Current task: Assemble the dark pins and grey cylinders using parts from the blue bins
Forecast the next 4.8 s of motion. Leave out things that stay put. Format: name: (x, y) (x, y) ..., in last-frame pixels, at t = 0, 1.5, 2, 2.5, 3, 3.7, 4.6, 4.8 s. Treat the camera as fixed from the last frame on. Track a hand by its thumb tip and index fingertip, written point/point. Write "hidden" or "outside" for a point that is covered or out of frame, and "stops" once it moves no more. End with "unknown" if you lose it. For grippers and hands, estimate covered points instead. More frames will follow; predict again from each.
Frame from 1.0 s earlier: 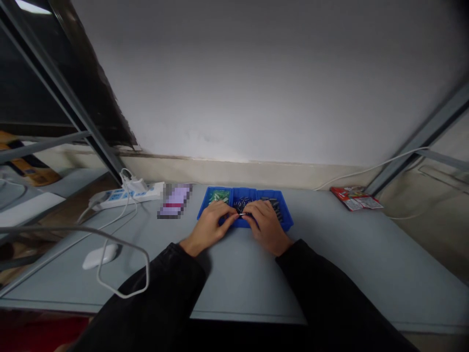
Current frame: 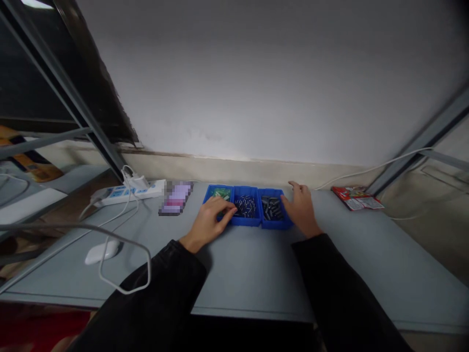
blue plastic bin: (275, 208) (296, 234) (297, 236) (294, 235) (293, 235) (289, 231) (288, 233) (291, 236)
bunch of grey cylinders: (272, 208) (295, 236) (291, 242) (285, 245) (284, 244) (275, 243) (253, 237) (252, 238)
left hand: (236, 210)/(236, 212) (288, 263)/(281, 216) (295, 263)/(286, 214) (297, 268)/(280, 210) (297, 269)/(279, 208) (294, 265)/(274, 207) (294, 271)/(282, 214) (294, 274)/(284, 216)
right hand: (283, 195)/(286, 183) (310, 254)/(296, 207) (306, 255)/(297, 203) (290, 253)/(287, 205) (288, 254)/(283, 208) (279, 250)/(276, 208) (278, 247)/(274, 205) (281, 246)/(275, 204)

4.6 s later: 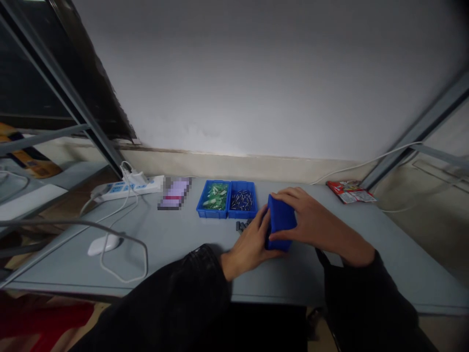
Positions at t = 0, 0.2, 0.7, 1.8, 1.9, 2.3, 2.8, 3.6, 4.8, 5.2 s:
blue plastic bin: (281, 223) (283, 224) (286, 221) (284, 194) (290, 196) (288, 205) (296, 196) (270, 196) stops
bunch of grey cylinders: (248, 228) (248, 228) (248, 229) (251, 228) (251, 229) (250, 228) (250, 229) (251, 237) (257, 235) (250, 236)
left hand: (288, 260)/(276, 207) (287, 262)/(278, 209) (284, 255)/(278, 212) (283, 253)/(280, 236) (283, 253)/(280, 236) (278, 249)/(275, 238) (278, 247)/(280, 224) (268, 256)/(271, 232) (267, 247)/(270, 225) (232, 214)/(235, 209)
right hand: (271, 236)/(268, 198) (275, 236)/(269, 196) (282, 229)/(276, 192) (290, 208)/(298, 190) (298, 210)/(301, 191) (311, 219)/(285, 202) (309, 208)/(293, 192) (271, 213)/(275, 210) (257, 214)/(253, 205) (257, 213)/(253, 211)

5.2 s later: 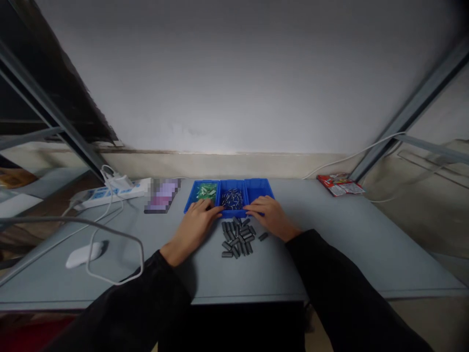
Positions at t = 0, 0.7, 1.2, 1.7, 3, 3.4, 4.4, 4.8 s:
grey cylinder: (263, 237) (263, 237) (261, 234) (238, 195) (237, 204) (239, 203) (235, 201) (234, 202)
left hand: (221, 214)/(224, 209) (230, 248)/(233, 217) (232, 248)/(222, 245) (239, 196)/(238, 198) (235, 205)/(238, 202) (241, 215)/(241, 201) (234, 205)/(235, 198) (235, 205)/(235, 201)
right hand: (246, 212)/(242, 210) (261, 225)/(259, 216) (261, 239)/(260, 240) (240, 194)/(239, 196) (240, 200)/(238, 203) (240, 201)/(241, 209) (237, 207)/(233, 202) (239, 204)/(232, 203)

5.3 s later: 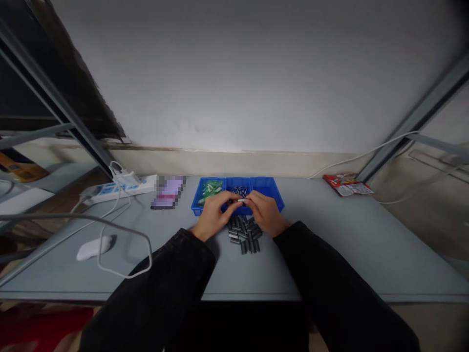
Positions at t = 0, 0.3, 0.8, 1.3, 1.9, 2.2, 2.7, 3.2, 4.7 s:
grey cylinder: (242, 200) (242, 198) (243, 200) (244, 198) (266, 186) (259, 188) stops
grey cylinder: hidden hidden hidden hidden hidden (240, 218) (244, 209) (241, 205) (242, 202)
left hand: (242, 203)/(242, 199) (240, 201)/(241, 197) (240, 202)/(242, 198) (240, 200)/(241, 197) (244, 225)/(245, 217) (242, 221)/(244, 218) (246, 217)/(244, 215) (242, 210)/(243, 204) (239, 206)/(241, 200)
right hand: (246, 200)/(244, 207) (245, 202)/(242, 196) (247, 200)/(243, 203) (247, 198)/(244, 199) (269, 187)/(265, 184) (268, 187)/(263, 186) (248, 200)/(252, 206) (241, 205)/(246, 212) (244, 203)/(242, 204)

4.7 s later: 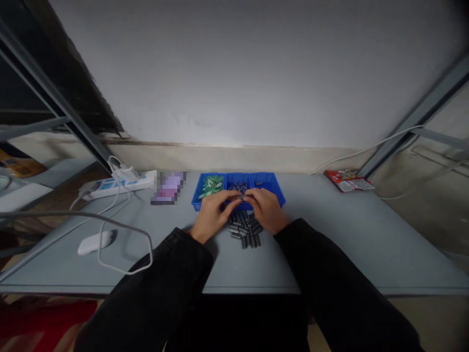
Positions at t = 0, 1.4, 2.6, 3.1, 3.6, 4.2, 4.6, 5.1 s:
grey cylinder: (243, 197) (242, 196) (242, 198) (242, 197) (242, 195) (266, 182) stops
left hand: (240, 201)/(242, 195) (239, 200)/(241, 195) (240, 201)/(241, 196) (240, 201)/(240, 196) (239, 199)/(239, 198) (244, 223)/(244, 219) (243, 223)/(243, 216) (243, 223)/(244, 224)
right hand: (244, 197)/(242, 199) (243, 200)/(240, 197) (243, 199)/(240, 200) (244, 199)/(240, 200) (247, 194)/(244, 196) (267, 180)/(267, 184) (268, 185)/(263, 186) (269, 187)/(263, 187)

